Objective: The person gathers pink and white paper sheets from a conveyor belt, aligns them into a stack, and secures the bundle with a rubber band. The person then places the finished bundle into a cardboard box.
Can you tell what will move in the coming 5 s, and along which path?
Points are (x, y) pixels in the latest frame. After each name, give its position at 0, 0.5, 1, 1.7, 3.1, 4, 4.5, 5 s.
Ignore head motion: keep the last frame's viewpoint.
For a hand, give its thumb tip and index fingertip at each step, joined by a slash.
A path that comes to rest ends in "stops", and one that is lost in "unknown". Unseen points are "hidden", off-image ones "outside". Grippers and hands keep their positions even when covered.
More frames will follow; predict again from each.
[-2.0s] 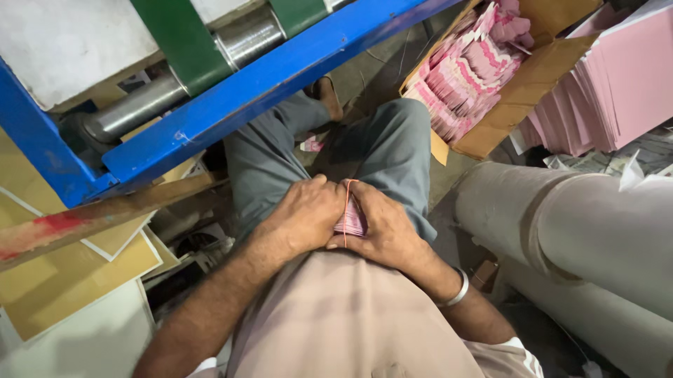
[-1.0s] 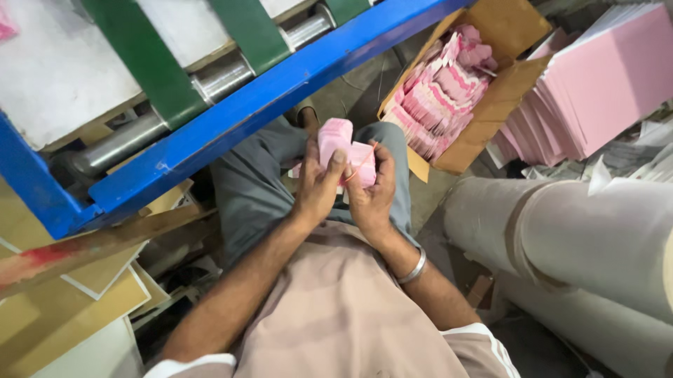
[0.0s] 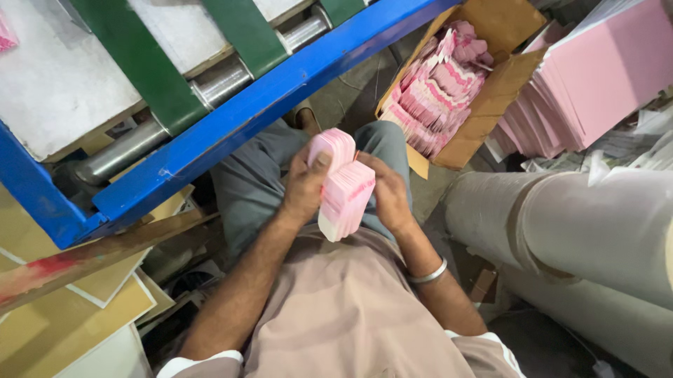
banded bundle of pink carton blanks: (341, 184) (300, 210) (283, 226) (290, 230) (330, 219) (343, 155) (331, 163) (328, 199)
orange rubber band: (365, 196) (372, 214) (345, 224) (375, 230) (341, 225) (330, 199) (372, 186) (371, 211)
left hand: (326, 155)/(341, 143) (259, 159)/(322, 173) (245, 175)/(315, 199) (261, 186)/(322, 205) (346, 208)/(338, 190) (329, 118)/(333, 117) (293, 117)/(327, 122) (293, 144)/(344, 171)
right hand: (371, 174)/(355, 158) (432, 224)/(425, 226) (370, 240)/(391, 237) (451, 232)/(437, 229) (367, 254)/(348, 221) (319, 266)/(329, 214) (369, 214)/(369, 193) (382, 213)/(385, 211)

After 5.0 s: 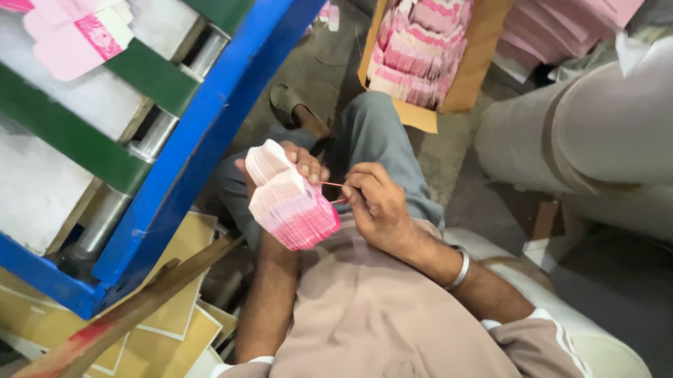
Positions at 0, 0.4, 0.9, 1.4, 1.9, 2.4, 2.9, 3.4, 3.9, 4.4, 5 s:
banded bundle of pink carton blanks: (288, 196) (298, 208) (298, 213) (305, 180) (296, 175) (43, 92) (63, 135) (77, 123) (94, 122) (101, 130) (96, 112)
orange rubber band: (334, 191) (331, 189) (330, 204) hidden hidden hidden hidden hidden hidden hidden hidden
left hand: (233, 161)/(290, 165) (247, 176)/(305, 178) (248, 172)/(309, 182) (261, 173)/(293, 150) (264, 186)/(274, 149) outside (111, 179)/outside (122, 189)/(16, 147) (138, 184)/(21, 140) (119, 176)/(43, 140) (114, 186)/(0, 153)
right hand: (347, 188)/(348, 185) (346, 181)/(349, 178) (346, 199)/(342, 204) (309, 227)/(324, 161) (300, 210)/(313, 157) (101, 125)/(18, 15) (103, 159)/outside (117, 149)/(22, 47) (116, 133)/(83, 55) (126, 154)/(55, 81) (140, 129)/(85, 59)

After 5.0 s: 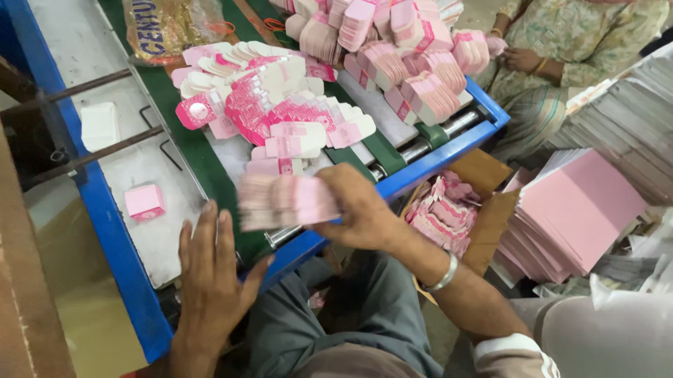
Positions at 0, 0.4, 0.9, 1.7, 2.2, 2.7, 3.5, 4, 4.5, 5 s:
banded bundle of pink carton blanks: (286, 202) (467, 21) (453, 30) (459, 35) stops
left hand: (270, 258)/(224, 214) (271, 274)/(231, 233) (270, 272)/(233, 231) unknown
right hand: (312, 223)/(314, 175) (466, 50)/(497, 34) (470, 21)/(474, 44) (485, 220)/(496, 211) (364, 316)/(389, 285) (354, 319)/(378, 285) (343, 278)/(364, 254) unknown

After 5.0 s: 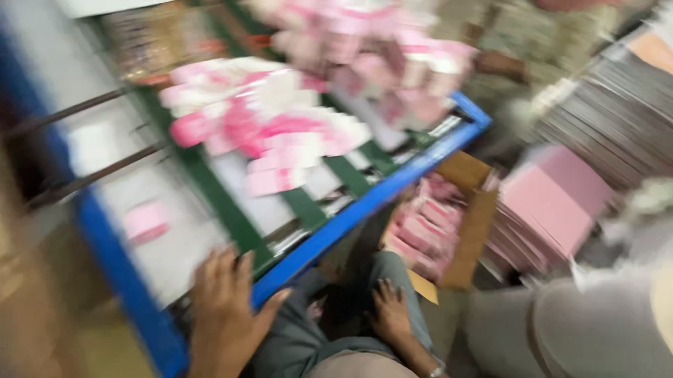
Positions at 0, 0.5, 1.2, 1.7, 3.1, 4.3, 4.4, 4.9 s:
stack of loose pink and white carton blanks: (294, 145) (294, 145) (294, 145) (291, 133) (290, 104) (352, 133) (352, 128) (294, 123)
left hand: (284, 293)/(245, 254) (270, 293)/(236, 255) (273, 239)/(238, 200) (278, 173)/(266, 127) (283, 110)/(278, 107) (356, 159)/(357, 155) (354, 159)/(355, 149) (253, 119)/(248, 108)
right hand: (366, 313)/(375, 288) (361, 319)/(370, 293) (391, 214)/(397, 195) (317, 142)/(319, 112) (369, 154)/(371, 140) (370, 159)/(365, 155) (372, 148)/(369, 145) (326, 116)/(311, 119)

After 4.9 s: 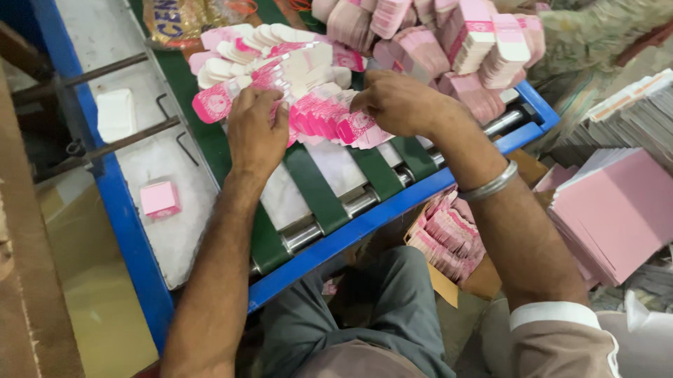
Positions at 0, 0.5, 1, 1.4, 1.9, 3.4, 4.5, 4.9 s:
stack of loose pink and white carton blanks: (331, 118) (319, 127) (322, 129) (325, 129) (340, 131) (285, 188) (297, 174) (309, 125)
left hand: (286, 108)/(281, 95) (301, 123)/(289, 101) (344, 172)/(294, 96) (342, 178)/(293, 96) (347, 162)/(322, 113) (282, 203)/(279, 155) (290, 185)/(282, 149) (300, 136)/(284, 112)
right hand: (368, 111)/(351, 113) (342, 127)/(326, 96) (342, 152)/(314, 83) (348, 152)/(319, 89) (358, 149)/(348, 106) (319, 199)/(297, 133) (316, 183)/(320, 155) (325, 136)/(332, 113)

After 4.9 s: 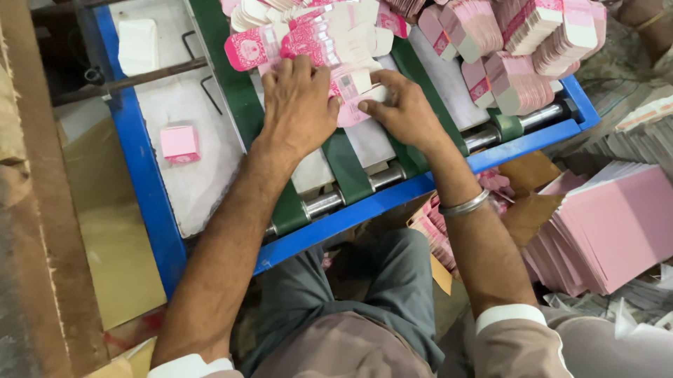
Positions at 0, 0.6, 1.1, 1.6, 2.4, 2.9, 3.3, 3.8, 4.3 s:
stack of loose pink and white carton blanks: (352, 94) (350, 99) (353, 98) (356, 93) (380, 103) (355, 138) (339, 152) (321, 135) (337, 129)
left hand: (338, 105)/(325, 77) (344, 122)/(317, 54) (348, 124)/(320, 47) (351, 123)/(320, 41) (361, 125)/(361, 86) (332, 166)/(336, 111) (323, 189)/(327, 105) (321, 159)/(294, 91) (319, 152)/(298, 81)
right hand: (363, 109)/(373, 85) (364, 116)/(373, 86) (365, 119)/(375, 88) (368, 118)/(378, 87) (376, 135)/(402, 75) (352, 174)/(367, 112) (344, 181)/(348, 120) (347, 166)/(356, 125) (367, 162)/(380, 94)

